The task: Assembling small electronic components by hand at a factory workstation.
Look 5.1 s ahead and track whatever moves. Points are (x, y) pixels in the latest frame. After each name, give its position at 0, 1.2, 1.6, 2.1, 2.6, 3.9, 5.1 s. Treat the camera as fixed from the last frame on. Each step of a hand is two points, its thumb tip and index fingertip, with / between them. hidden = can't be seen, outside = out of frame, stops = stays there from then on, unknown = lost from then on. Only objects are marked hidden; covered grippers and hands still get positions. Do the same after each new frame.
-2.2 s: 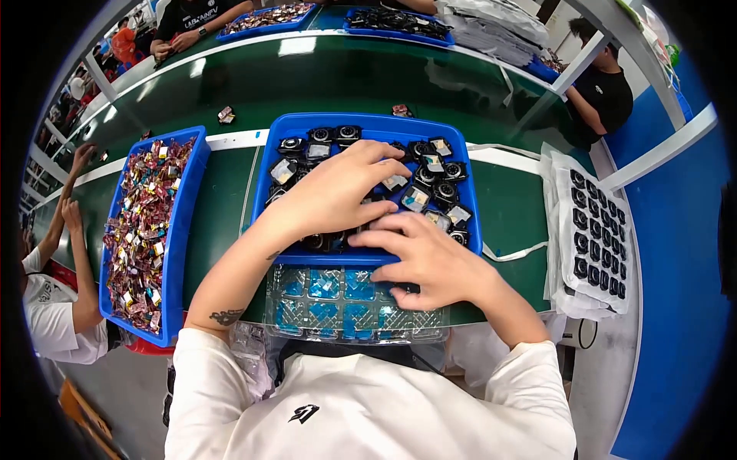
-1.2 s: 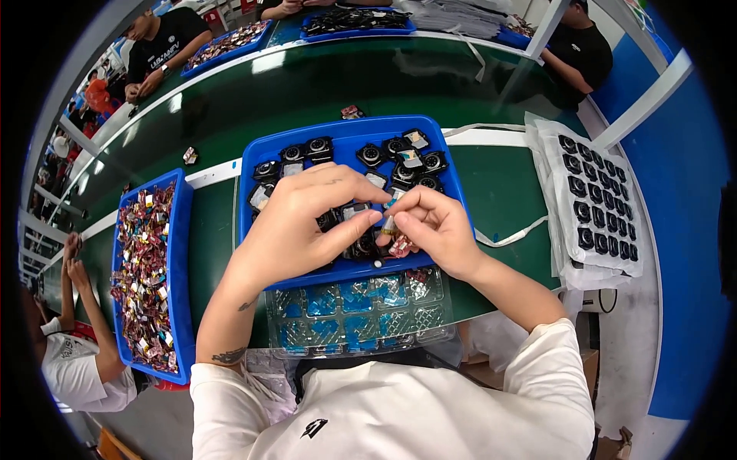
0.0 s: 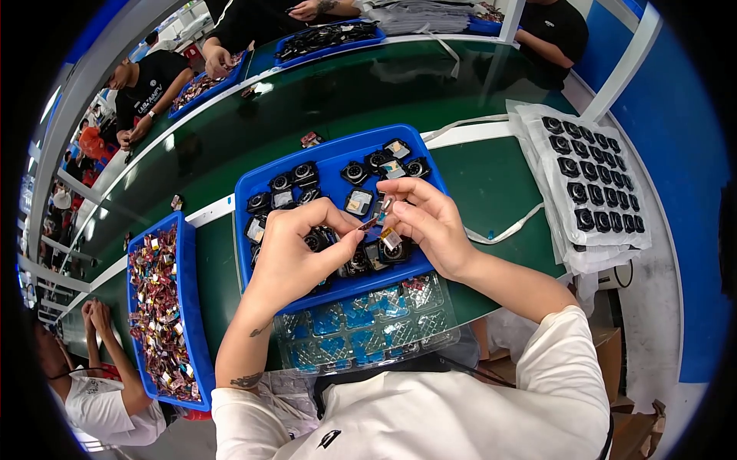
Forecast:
red circuit board with battery: (381, 223) (339, 236) (338, 240) (309, 224) (309, 233) (348, 243) (378, 219)
black smartwatch case: hidden hidden hidden (394, 245) (377, 223) (377, 238) (384, 215)
left hand: (358, 236)/(350, 229) (360, 230)/(358, 226) (368, 239)/(366, 234) (347, 218)/(346, 216) (354, 225)/(352, 221) (363, 241)/(357, 235) (370, 228)/(368, 224)
right hand: (392, 208)/(384, 188) (383, 229)/(376, 226) (386, 220)/(385, 223) (394, 256)/(404, 234) (386, 220)/(381, 210) (376, 236)/(356, 223) (390, 221)/(380, 201)

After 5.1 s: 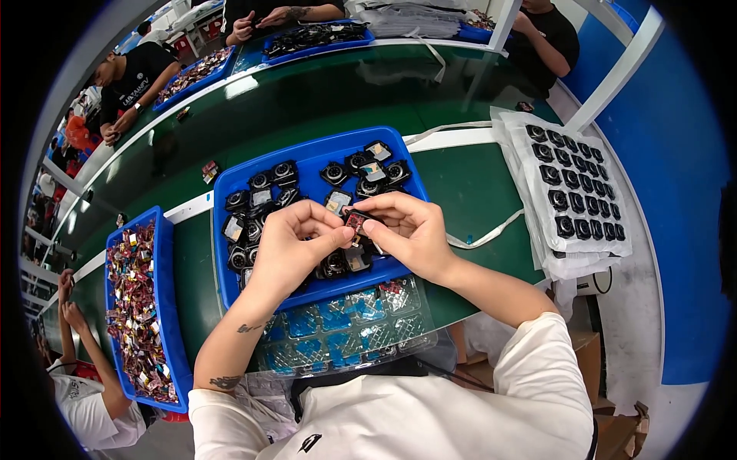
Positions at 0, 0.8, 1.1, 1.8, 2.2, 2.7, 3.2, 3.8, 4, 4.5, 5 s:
red circuit board with battery: (355, 222) (303, 116) (315, 126) (286, 151) stops
black smartwatch case: (362, 219) (311, 121) (321, 127) (272, 157) stops
red circuit board with battery: (393, 287) hidden hidden hidden (389, 294) (387, 299) (386, 303) (393, 309) stops
left hand: (348, 231)/(345, 226) (296, 121)/(290, 125) (311, 126)/(292, 125) (384, 299)/(385, 287) (368, 296)/(360, 285) (382, 310)/(389, 289) (376, 339)/(367, 310) (374, 334)/(381, 296) (370, 328)/(373, 288) (376, 330)/(371, 284) (352, 308)/(364, 273)
right hand: (367, 224)/(358, 203) (357, 279)/(352, 272) (350, 296)/(348, 290) (392, 178)/(385, 188) (368, 258)/(365, 252) (398, 269)/(389, 258) (393, 260)/(382, 248) (389, 259)/(379, 248) (390, 260)/(381, 249) (389, 258)/(382, 247) (384, 264)/(378, 254)

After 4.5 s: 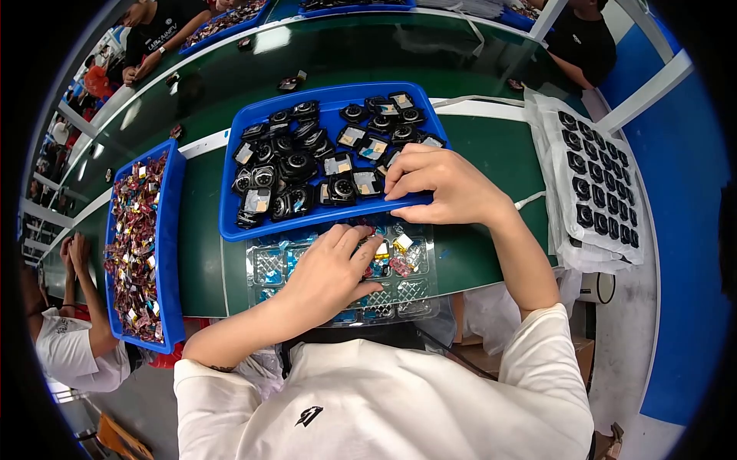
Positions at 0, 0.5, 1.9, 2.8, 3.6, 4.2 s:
red circuit board with battery: hidden hidden (336, 211) (300, 208) (297, 222) (318, 229)
black smartwatch case: hidden hidden (373, 165) (373, 165) (375, 175) (348, 218)
left hand: (377, 287)/(380, 236) (356, 259)/(375, 224) (344, 223)/(341, 205) (324, 210)/(326, 208) (333, 224)/(331, 221) (345, 231)/(339, 229)
right hand: (403, 211)/(397, 199) (396, 217)/(392, 206) (377, 209)/(369, 192) (359, 246)/(364, 225) (387, 187)/(385, 169) (364, 237)/(343, 212)

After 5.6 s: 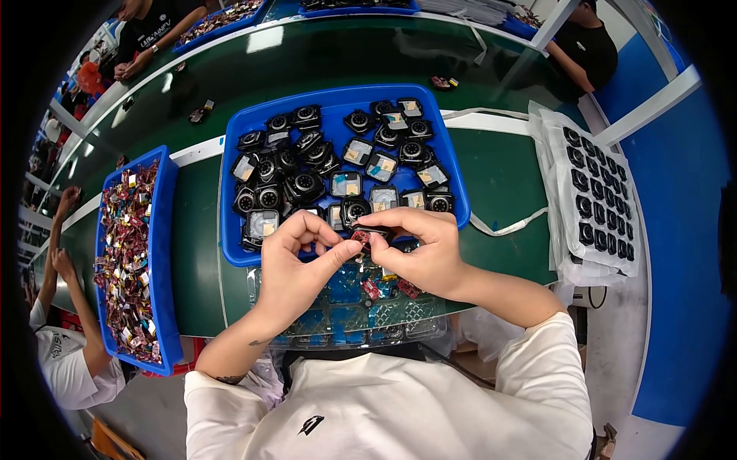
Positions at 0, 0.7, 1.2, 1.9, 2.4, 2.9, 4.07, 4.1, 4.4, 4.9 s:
red circuit board with battery: (362, 239) (311, 61) (222, 111) stops
black smartwatch case: (373, 233) (312, 68) (220, 114) stops
red circuit board with battery: (373, 286) (373, 286) (372, 291) (370, 233) (369, 227) (353, 230) (316, 221) (316, 221) (321, 236) (310, 229)
black smartwatch case: hidden hidden hidden hidden hidden hidden (414, 205) (414, 205) (413, 196) (410, 178)
black smartwatch case: hidden hidden hidden (379, 202) (379, 202) (379, 202) (379, 202) (376, 213) (381, 211) (395, 211)
left hand: (355, 247)/(347, 240) (298, 64)/(287, 71) (290, 68)/(285, 66) (351, 244)/(360, 233) (355, 231)/(345, 224) (357, 236)/(356, 223) (341, 219)/(343, 216) (342, 219)/(344, 216) (352, 232)/(351, 227) (337, 221)/(336, 215)
right hand: (371, 238)/(365, 220) (386, 213)/(382, 193) (383, 298)/(376, 281) (383, 230)/(372, 222) (381, 229)/(381, 221) (375, 228)/(368, 217) (399, 205)/(406, 187) (399, 206)/(405, 190) (391, 199)/(388, 190) (423, 163)/(416, 151)

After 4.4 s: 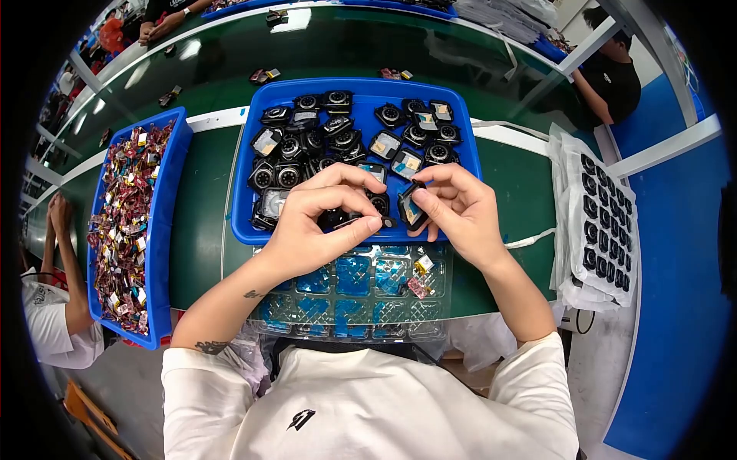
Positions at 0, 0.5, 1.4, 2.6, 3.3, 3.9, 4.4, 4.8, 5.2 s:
red circuit board with battery: (343, 222) (334, 214) hidden (389, 219) (393, 224) (392, 223) (380, 209) (426, 54) (419, 85)
black smartwatch case: (437, 197) (439, 179) (394, 211) (392, 220) (407, 215) (406, 219) (394, 211) (433, 55) (421, 88)
left hand: (375, 223)/(375, 218) (363, 209)/(363, 204) (379, 237)/(377, 231) (379, 226)/(377, 216) (382, 236)/(379, 234) (383, 229)/(379, 225) (383, 218)/(361, 213) (384, 223)/(373, 216) (383, 218)/(373, 218)
right hand: (418, 196)/(415, 187) (454, 166)/(449, 153) (423, 209)/(400, 167) (398, 215)/(390, 201) (400, 220)/(408, 206) (399, 228)/(408, 215) (395, 223)/(398, 200) (447, 61)/(449, 57) (467, 68)/(467, 60)

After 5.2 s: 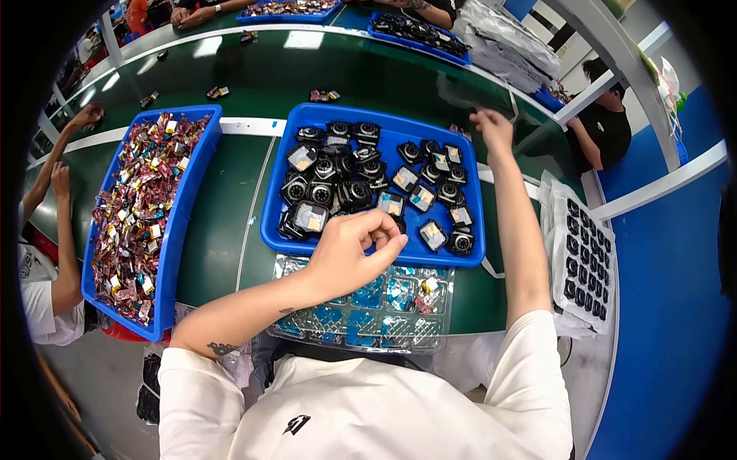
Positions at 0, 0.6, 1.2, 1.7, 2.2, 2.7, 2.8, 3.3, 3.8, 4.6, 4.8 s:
red circuit board with battery: (424, 301) (422, 301) (417, 286) (419, 286) (418, 292) (402, 275) (398, 284) (395, 272) (390, 271) (378, 244) (374, 246)
left hand: (398, 240)/(388, 240) (391, 227)/(383, 238) (406, 290)/(406, 279) (404, 290)/(413, 280) (404, 292)/(412, 287) (403, 284)/(403, 272) (404, 284)/(404, 277) (405, 283)/(403, 276) (404, 281)/(403, 277) (397, 254)/(397, 250) (395, 256)/(396, 251)
right hand: (471, 114)/(472, 107) (426, 306)/(419, 294) (422, 280)/(425, 254) (423, 281)/(433, 262) (422, 294)/(431, 288) (426, 277)/(429, 265) (424, 279)/(424, 266) (422, 282)/(428, 269) (425, 287)/(431, 273) (431, 244)/(425, 219) (434, 233)/(436, 220)

